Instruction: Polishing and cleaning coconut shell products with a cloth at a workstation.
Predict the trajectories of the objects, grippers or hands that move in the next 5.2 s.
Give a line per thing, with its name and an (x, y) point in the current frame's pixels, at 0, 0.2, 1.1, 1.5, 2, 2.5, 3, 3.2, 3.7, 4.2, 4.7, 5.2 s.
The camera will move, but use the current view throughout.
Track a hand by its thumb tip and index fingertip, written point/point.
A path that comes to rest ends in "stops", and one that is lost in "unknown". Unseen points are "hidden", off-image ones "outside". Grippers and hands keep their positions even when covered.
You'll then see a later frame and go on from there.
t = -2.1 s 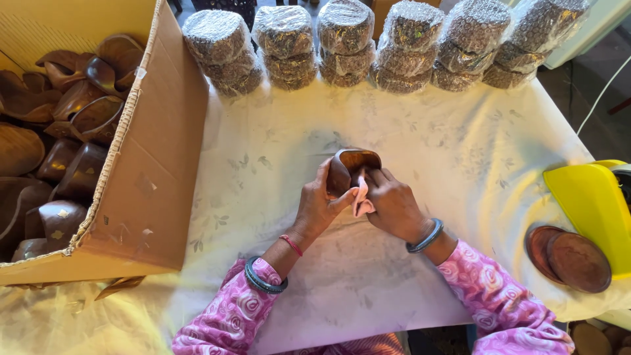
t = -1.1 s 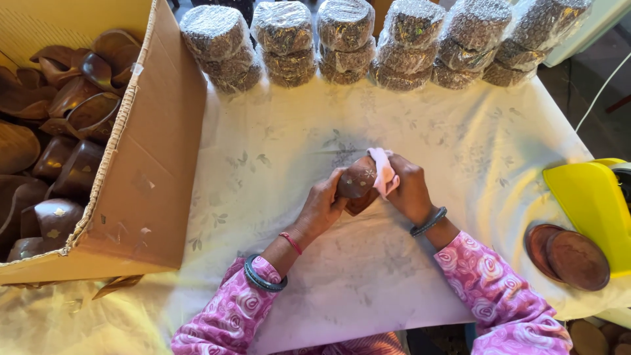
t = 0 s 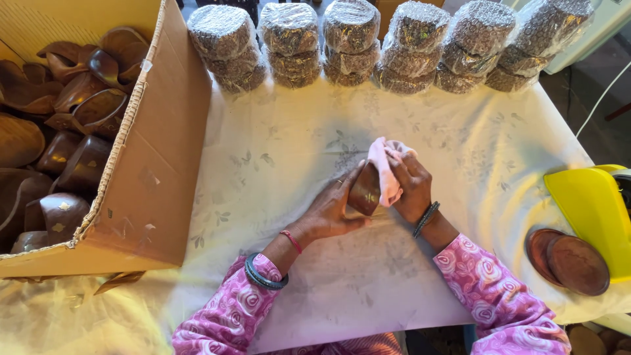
dark brown wooden bowl with wavy rim: (366, 187) (361, 193) (363, 177) (353, 168) (362, 171) (362, 169) (361, 169) (361, 169) (353, 174) (355, 179) (353, 173) (362, 180)
pink cloth: (386, 169) (376, 175) (392, 163) (388, 163) (370, 180) (363, 187) (365, 185) (369, 183) (375, 162) (376, 160) (391, 168) (394, 161)
left hand: (367, 216)/(359, 161) (379, 218)/(365, 162) (367, 211)/(356, 156) (358, 189)/(329, 142) (362, 204)/(346, 147) (363, 203)/(346, 149) (361, 202)/(343, 145) (361, 204)/(345, 145) (362, 197)/(336, 146) (362, 202)/(344, 149) (360, 196)/(335, 148) (367, 212)/(357, 157)
right hand: (379, 176)/(387, 149) (373, 186)/(374, 167) (382, 170)/(386, 148) (381, 175)/(394, 143) (366, 188)/(362, 165) (364, 200)/(354, 180) (366, 199)/(360, 159) (371, 195)/(371, 167) (378, 172)/(393, 138) (376, 179)/(364, 160) (386, 175)/(384, 162) (387, 171)/(385, 155)

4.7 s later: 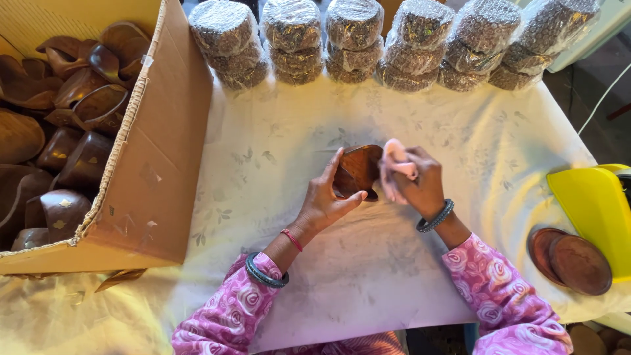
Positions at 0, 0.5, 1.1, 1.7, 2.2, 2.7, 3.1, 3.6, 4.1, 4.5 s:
dark brown wooden bowl with wavy rim: (357, 173) (365, 180) (360, 185) (353, 170) (358, 172) (350, 174) (344, 177) (333, 159) (349, 167) (349, 165)
pink cloth: (395, 168) (398, 161) (385, 171) (363, 184) (383, 160) (410, 168) (384, 170) (369, 186) (374, 158) (382, 148)
left hand: (364, 196)/(339, 147) (370, 212)/(361, 157) (370, 201)/(361, 160) (352, 180)/(338, 153) (362, 192)/(349, 154) (338, 172)/(328, 149) (324, 160)/(339, 154) (326, 160)/(309, 133) (358, 183)/(349, 148) (356, 183)/(351, 149)
right hand: (390, 175)/(388, 161) (391, 170)/(390, 155) (375, 180)/(380, 162) (368, 198)/(365, 176) (368, 200)/(374, 168) (419, 167)/(411, 167) (384, 171)/(375, 167) (371, 192)/(371, 176) (359, 198)/(352, 181) (364, 182)/(357, 170)

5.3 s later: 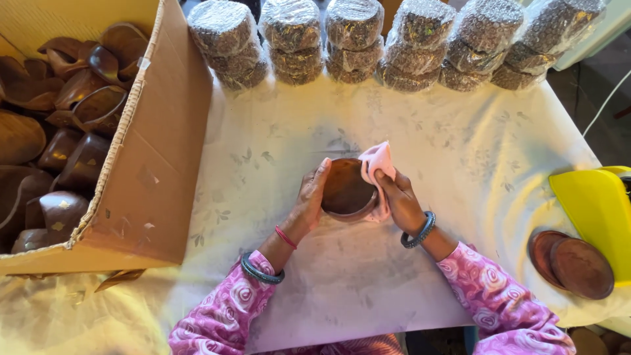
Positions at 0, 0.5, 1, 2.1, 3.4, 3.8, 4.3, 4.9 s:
dark brown wooden bowl with wavy rim: (348, 188) (326, 169) (327, 168) (342, 169) (371, 168) (345, 158) (358, 168) (359, 169)
pink cloth: (378, 173) (353, 186) (377, 173) (353, 187) (400, 156) (378, 170) (372, 158) (382, 194)
left hand: (326, 161)/(343, 163) (297, 159)/(317, 154) (295, 159)/(317, 155) (335, 174)/(337, 159) (336, 166)/(339, 167) (340, 169)/(348, 164) (350, 180)/(356, 177) (351, 180)/(357, 173)
right hand: (377, 175)/(367, 168) (350, 209)/(352, 177) (375, 186)/(374, 162) (357, 208)/(340, 205) (392, 171)/(399, 147) (369, 194)/(372, 170) (375, 179)/(369, 161) (379, 171)/(372, 161)

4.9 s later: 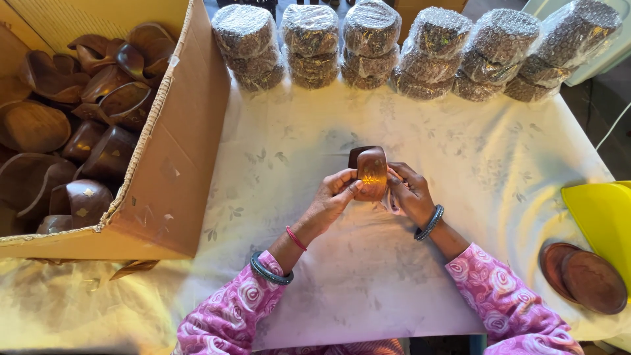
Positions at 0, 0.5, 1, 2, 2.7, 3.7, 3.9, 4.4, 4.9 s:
dark brown wooden bowl with wavy rim: (369, 174) (365, 174) (362, 170) (371, 178) (365, 173) (353, 184) (360, 176) (368, 169) (363, 185)
pink cloth: (391, 199) (391, 178) (386, 203) (395, 175) (370, 179) (382, 169) (388, 187) (372, 181) (382, 181)
left hand: (361, 184)/(367, 178) (360, 184)/(366, 176) (356, 180)/(363, 173) (367, 201)/(370, 193) (368, 211)/(373, 199) (331, 164)/(350, 164) (341, 173)/(352, 173) (357, 193)/(363, 181) (371, 214)/(372, 188)
right hand: (389, 176)/(382, 166) (393, 180)/(387, 160) (385, 181)/(377, 175) (398, 168)/(388, 163) (382, 195)/(373, 174) (375, 201)/(365, 181) (391, 176)/(389, 164) (367, 204)/(360, 187) (386, 183)/(382, 164)

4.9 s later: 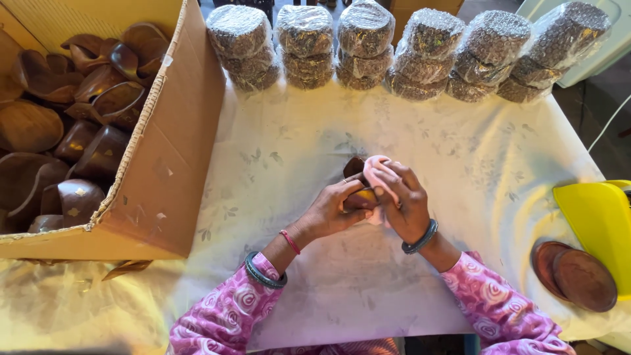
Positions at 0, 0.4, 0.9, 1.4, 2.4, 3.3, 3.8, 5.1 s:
pink cloth: (379, 180) (387, 181) (403, 164) (361, 184) (379, 188) (369, 183) (356, 209) (366, 180)
left hand: (368, 214)/(369, 188) (357, 222)/(357, 206) (342, 203)/(358, 194) (334, 180)/(335, 157) (350, 189)/(351, 157) (342, 186)/(347, 157) (343, 183)/(345, 155) (346, 181)/(360, 169)
right hand: (383, 183)/(378, 164) (388, 170)/(379, 159) (413, 163)/(415, 147) (353, 210)/(351, 182) (380, 180)/(365, 172) (370, 197)/(365, 179) (368, 203)/(363, 188) (371, 206)/(365, 182)

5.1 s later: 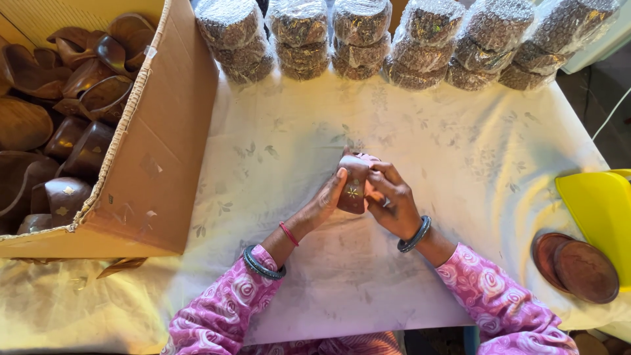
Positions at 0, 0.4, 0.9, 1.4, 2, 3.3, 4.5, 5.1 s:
dark brown wooden bowl with wavy rim: (353, 183) (357, 180) (357, 180) (353, 186) (366, 189) (338, 165) (355, 179) (353, 176)
pink cloth: (367, 174) (364, 199) (361, 193) (374, 142) (384, 156) (391, 161) (386, 176) (360, 184)
left hand: (346, 174)/(361, 162) (352, 176)/(353, 148) (348, 171)/(364, 157) (339, 160)/(363, 166) (362, 185)/(365, 157) (329, 160)/(328, 130) (341, 164)/(362, 158) (342, 166)/(352, 150)
right hand: (372, 199)/(366, 175) (376, 196)/(364, 172) (369, 195)/(369, 186) (387, 173)/(390, 151) (380, 173)/(385, 153) (397, 170)/(390, 165) (382, 172)/(389, 161) (367, 196)/(363, 167)

